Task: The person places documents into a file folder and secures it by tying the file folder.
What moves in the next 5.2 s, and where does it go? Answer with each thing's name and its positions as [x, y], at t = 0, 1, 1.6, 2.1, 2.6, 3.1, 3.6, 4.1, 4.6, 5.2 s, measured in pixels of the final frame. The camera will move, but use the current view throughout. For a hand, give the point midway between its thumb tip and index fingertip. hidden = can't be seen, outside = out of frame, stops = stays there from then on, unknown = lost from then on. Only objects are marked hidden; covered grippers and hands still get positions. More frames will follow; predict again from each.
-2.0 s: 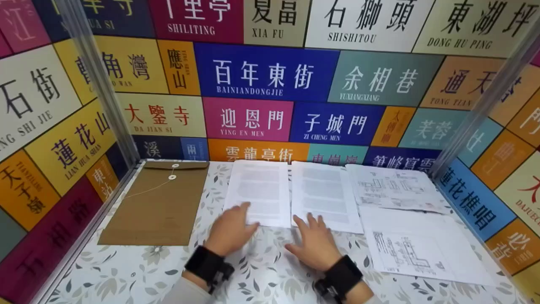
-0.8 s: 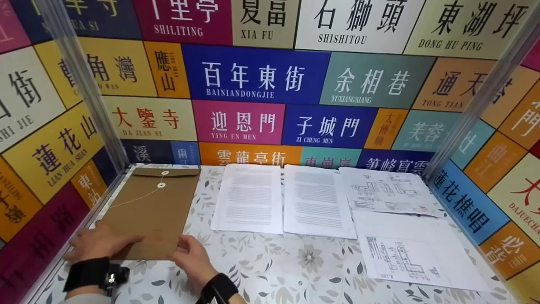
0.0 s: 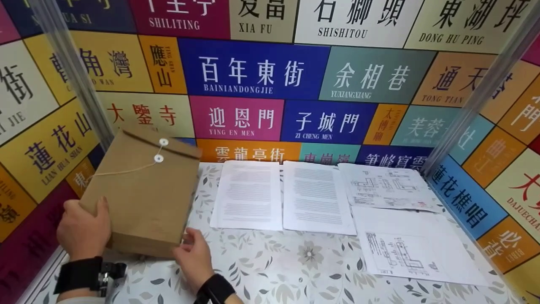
brown string-tie file folder: [143, 193] [236, 241] [244, 241] [245, 250] [238, 247] [229, 248] [179, 248] [156, 252] [152, 251] [158, 236]
left hand: [98, 199] [192, 214] [201, 219] [205, 222] [186, 208] [199, 200] [238, 245] [212, 268] [207, 247] [188, 236]
right hand: [184, 235] [306, 218] unknown

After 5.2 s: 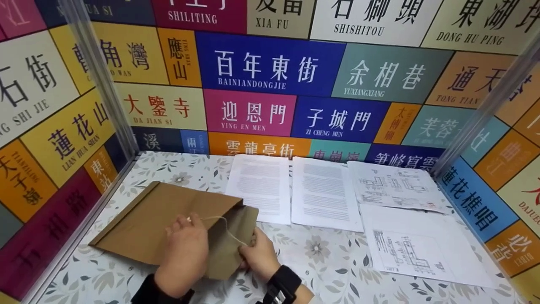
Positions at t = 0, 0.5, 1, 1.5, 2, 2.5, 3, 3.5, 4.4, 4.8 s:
brown string-tie file folder: [170, 224] [173, 220] [169, 230] [170, 235] stops
left hand: [200, 225] [205, 217] [214, 229] [247, 258] [285, 260] [332, 246] [392, 253] [387, 257] [386, 263] [390, 262]
right hand: [246, 238] [251, 236] [251, 238] [253, 241] [293, 214] [380, 199] [449, 225] [451, 240] [462, 251] [477, 233]

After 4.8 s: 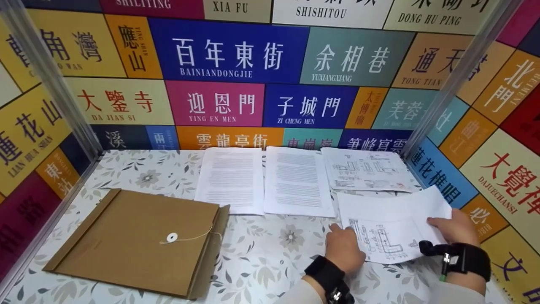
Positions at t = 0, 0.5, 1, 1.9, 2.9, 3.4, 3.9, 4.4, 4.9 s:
brown string-tie file folder: [137, 239] [137, 239] [137, 239] [137, 239] [137, 237] [132, 234] [144, 220] stops
stack of technical drawing sheets: [394, 225] [416, 202] [367, 184] [270, 194] [272, 197] [274, 197] [277, 200] [278, 207] [258, 208]
left hand: [361, 243] [362, 218] [317, 180] [220, 197] [197, 253] [183, 245] [197, 218] [198, 209] [204, 213]
right hand: [441, 209] [465, 186] unknown

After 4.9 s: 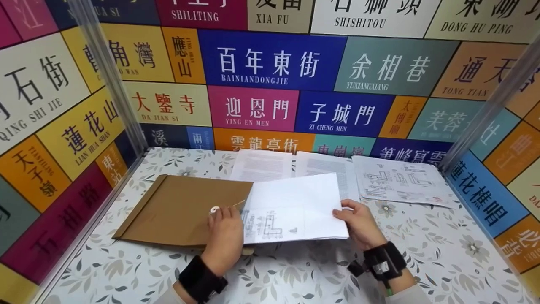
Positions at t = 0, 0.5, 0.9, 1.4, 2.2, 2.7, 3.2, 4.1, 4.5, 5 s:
brown string-tie file folder: [186, 209] [188, 210] [192, 210] [193, 211] [204, 217] [209, 220] [208, 224] [209, 228] [205, 237] [204, 241]
stack of technical drawing sheets: [289, 209] [269, 217] [264, 215] [264, 221] [267, 225] [270, 221] hidden hidden hidden hidden
left hand: [237, 210] [239, 211] [244, 213] [244, 213] [256, 223] [262, 228] [263, 233] [272, 256] [272, 265] [270, 260]
right hand: [337, 204] [304, 215] [281, 212] [282, 209] [282, 217] [277, 225] [276, 227] [295, 213] [289, 217] [287, 219]

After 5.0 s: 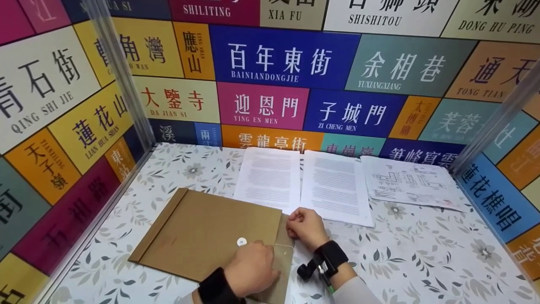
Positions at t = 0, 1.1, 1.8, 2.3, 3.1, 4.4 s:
stack of printed text pages: [268, 180] [267, 177] [281, 159] [280, 150] [305, 203] [284, 176]
left hand: [277, 259] [257, 184] [257, 163] [255, 166] [249, 168] [241, 163]
right hand: [294, 218] [289, 188] [293, 187] [311, 174] [346, 191] [341, 178]

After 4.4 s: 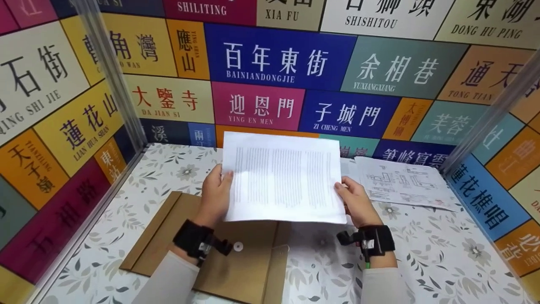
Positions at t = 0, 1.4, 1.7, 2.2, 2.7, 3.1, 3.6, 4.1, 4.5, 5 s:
brown string-tie file folder: [207, 245] [202, 245] [197, 240] [193, 227] [198, 212] [202, 209] [206, 210] stops
stack of printed text pages: [283, 178] [333, 196] [331, 195] [330, 224] [326, 219] [314, 209] [297, 212] [288, 218] [282, 218] [279, 217]
left hand: [238, 164] [263, 263] [256, 247] [246, 222] [249, 206] [257, 206] [263, 209] stops
right hand: [337, 179] [383, 195] [383, 195] [376, 204] [374, 203] [359, 204] [336, 210] [306, 212] [293, 209] [291, 215]

